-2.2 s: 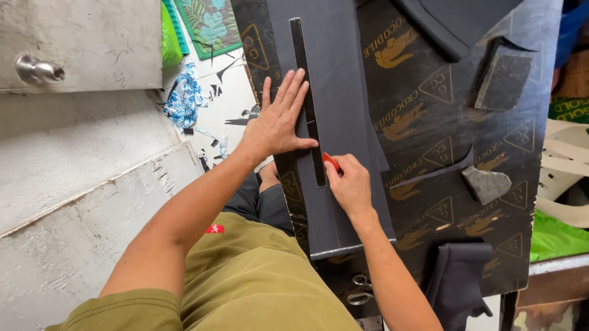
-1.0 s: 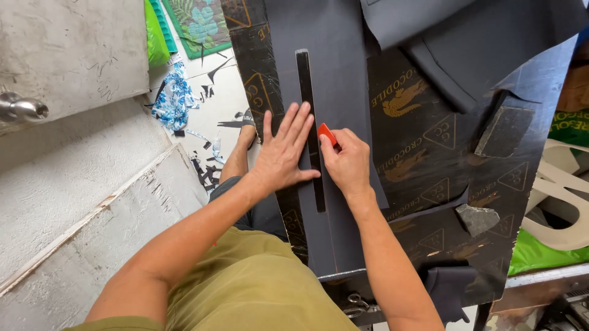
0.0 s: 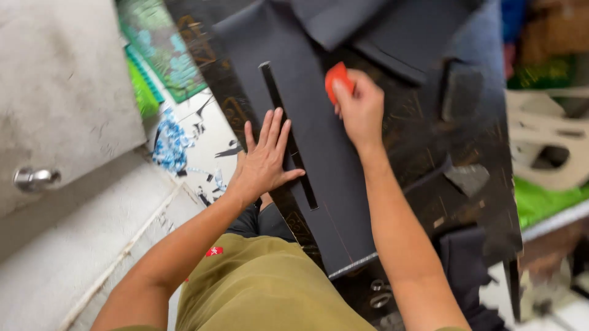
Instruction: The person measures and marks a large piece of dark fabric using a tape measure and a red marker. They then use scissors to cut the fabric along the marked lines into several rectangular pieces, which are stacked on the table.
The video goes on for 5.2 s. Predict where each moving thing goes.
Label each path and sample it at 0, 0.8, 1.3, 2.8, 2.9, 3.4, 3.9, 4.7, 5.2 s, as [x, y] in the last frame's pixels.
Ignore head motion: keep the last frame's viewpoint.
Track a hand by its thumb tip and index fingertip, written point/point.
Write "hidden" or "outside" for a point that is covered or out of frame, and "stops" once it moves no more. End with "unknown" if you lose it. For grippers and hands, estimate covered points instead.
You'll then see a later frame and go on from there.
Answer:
black metal ruler: [289, 136] [400, 142] stops
red tailor's chalk: [338, 81] [416, 208] stops
metal scissors: [381, 294] [381, 294] [391, 292] [344, 299] [344, 299] [342, 296] [342, 296] [334, 283] [331, 277]
long dark fabric panel: [311, 138] [311, 138] [297, 129] [329, 200] [329, 201] [328, 202] [329, 204] stops
left hand: [304, 172]/[287, 120] [381, 189]/[395, 162] [275, 148]/[265, 108] [332, 292]/[329, 289] [332, 291]/[330, 289] [332, 290]/[330, 288] [332, 293]/[331, 291] stops
right hand: [337, 82]/[333, 80] [366, 301]/[372, 297] [368, 298]/[371, 302] outside outside/[350, 330] [342, 330]/[350, 328] outside [331, 319]/[342, 319] [327, 312]/[340, 313]

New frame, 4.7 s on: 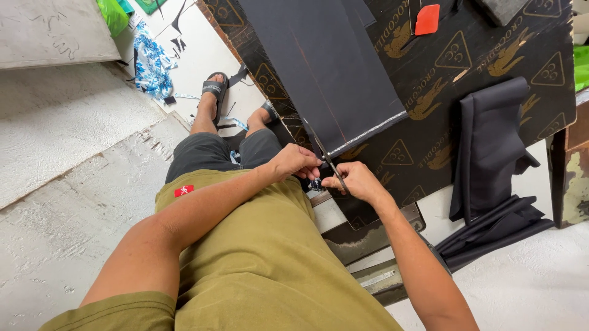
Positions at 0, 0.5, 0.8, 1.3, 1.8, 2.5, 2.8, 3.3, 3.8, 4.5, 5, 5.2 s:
metal scissors: [328, 158] [322, 149] [321, 148] [331, 166] [378, 189] [363, 166] [363, 167] [357, 161] [354, 156] [348, 143] [342, 129] [340, 126]
long dark fabric panel: [318, 60] [317, 59] [316, 57] [316, 58] [314, 61] [320, 67] [320, 66] [319, 64] [318, 63] [318, 57] [315, 49] [315, 45]
left hand: [321, 163]/[321, 163] [320, 164]/[319, 166] [318, 164]/[318, 167] [283, 164]/[282, 165] [321, 143]/[315, 126] [327, 149]/[318, 119] [326, 149]/[319, 118] [326, 150]/[318, 119] [326, 150]/[317, 119] [326, 150]/[318, 118] [325, 140]/[311, 108] [310, 96]/[283, 37]
right hand: [321, 185]/[336, 187] [315, 175]/[333, 179] [314, 173]/[331, 178] [327, 192]/[343, 199] [370, 214]/[384, 224] [357, 193]/[370, 194] [357, 192]/[371, 197] [352, 190]/[365, 191] [346, 182]/[360, 183] [340, 168]/[357, 175] [333, 156]/[351, 162] [329, 152]/[359, 156]

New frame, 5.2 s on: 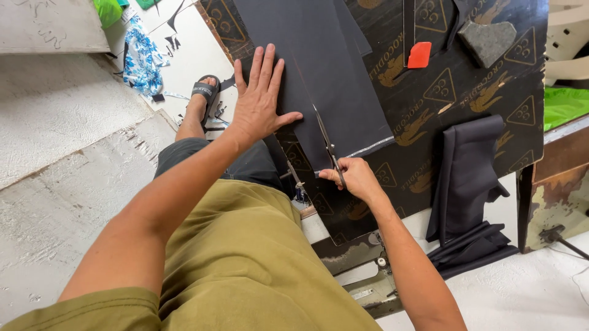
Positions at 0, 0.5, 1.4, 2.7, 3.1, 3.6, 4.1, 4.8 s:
metal scissors: [329, 148] [323, 133] [312, 107] [292, 63] [289, 53] [279, 34] [267, 6] outside
long dark fabric panel: [311, 66] [310, 60] [300, 30] outside outside outside outside outside
left hand: [304, 117]/[281, 59] [302, 116]/[281, 57] [299, 116]/[280, 57] [268, 53]/outside [267, 53]/outside outside outside outside
right hand: [318, 173]/[346, 179] [310, 159]/[336, 166] [298, 134]/[317, 144] [278, 93]/[299, 104] [275, 82]/[295, 94] [267, 66]/[287, 78] [253, 39]/[284, 49] [250, 29]/[274, 43]

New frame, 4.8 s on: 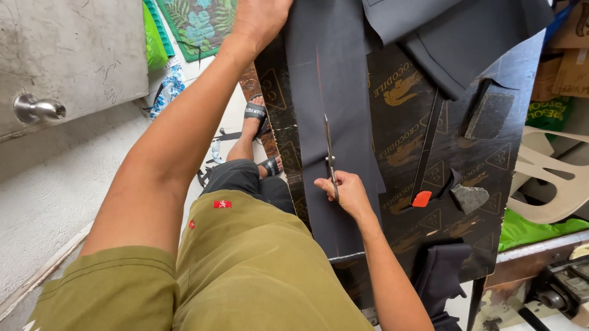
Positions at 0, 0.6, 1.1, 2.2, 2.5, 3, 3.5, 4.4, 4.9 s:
metal scissors: [330, 159] [331, 157] [329, 155] [327, 134] [326, 125] [325, 111] [338, 144] [249, 122] [262, 91]
long dark fabric panel: [339, 110] [338, 112] [341, 111] [339, 106] [339, 106] [341, 108] [347, 122] [360, 156] [356, 157]
left hand: [295, 5]/[273, 1] [300, 47]/[282, 57] [311, 96]/[305, 68] [312, 113]/[301, 68] [312, 113]/[301, 67] [313, 113]/[302, 68] [315, 112]/[305, 70] [300, 58]/[328, 44] [298, 57]/[324, 44]
right hand: [314, 181]/[328, 192] [317, 179]/[334, 190] [317, 177]/[333, 188] [311, 156]/[325, 168] [310, 146]/[325, 159] [308, 134]/[325, 148] [316, 163]/[333, 178] [216, 121]/[207, 140] [234, 77]/[223, 101]

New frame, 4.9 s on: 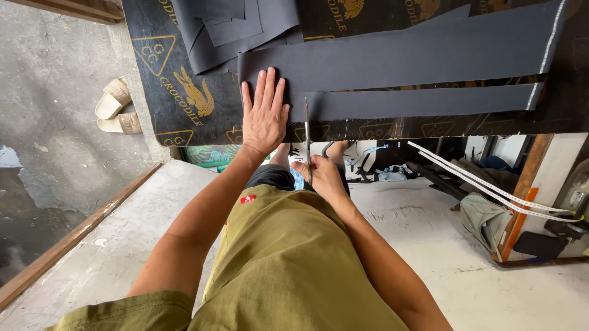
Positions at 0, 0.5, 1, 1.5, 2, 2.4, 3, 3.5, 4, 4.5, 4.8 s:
metal scissors: [307, 143] [306, 139] [352, 160] [565, 125] [587, 102] stops
long dark fabric panel: [400, 63] [398, 61] [394, 61] [375, 59] [380, 61] [380, 61] [380, 61] [380, 61] [377, 67] [382, 64] [364, 65]
narrow dark fabric strip: [423, 102] [423, 102] [423, 102] [423, 102] [468, 99] [460, 99] [461, 83] outside outside stops
left hand: [288, 106]/[283, 79] [288, 107]/[283, 80] [282, 100]/[275, 72] [317, 107]/[311, 105] [507, 100]/[510, 72] [542, 109]/[545, 88] [476, 95]/[456, 97] outside [397, 63]/[406, 49] [526, 52]/[498, 56] [460, 49]/[447, 52]
right hand: [293, 163]/[307, 175] [288, 158]/[303, 175] [339, 188]/[354, 199] [540, 130]/[541, 146] [562, 111]/[572, 105] [557, 87]/[554, 89] [492, 94]/[497, 83] [397, 60]/[396, 39] [502, 75]/[531, 56] [530, 65]/[546, 64] [493, 88]/[509, 69]

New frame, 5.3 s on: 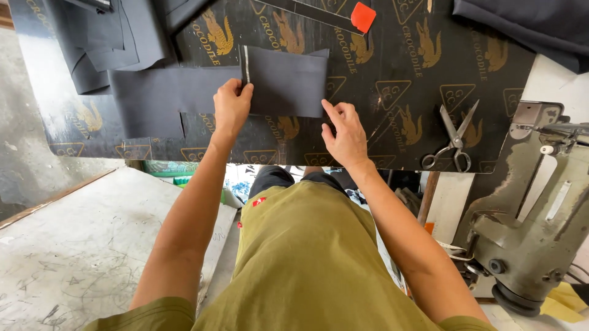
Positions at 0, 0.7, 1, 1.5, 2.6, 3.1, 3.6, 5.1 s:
yellow and white tape measure: [451, 246] [451, 246] [451, 246] [451, 246] [420, 192] [265, 100] [210, 86] [289, 129]
left hand: [249, 88]/[246, 90] [250, 91]/[246, 95] [290, 86]/[287, 91] [264, 92]/[262, 96] [381, 186]/[380, 198] [223, 43]/[238, 40] [149, 52]/[158, 58] [276, 141]/[282, 109]
right hand: [325, 125]/[323, 102] [320, 120]/[321, 95] [317, 120]/[338, 83] [332, 117]/[344, 92] [374, 209]/[367, 209] [329, 244]/[327, 244] [325, 256]/[322, 259] [306, 136]/[301, 134]

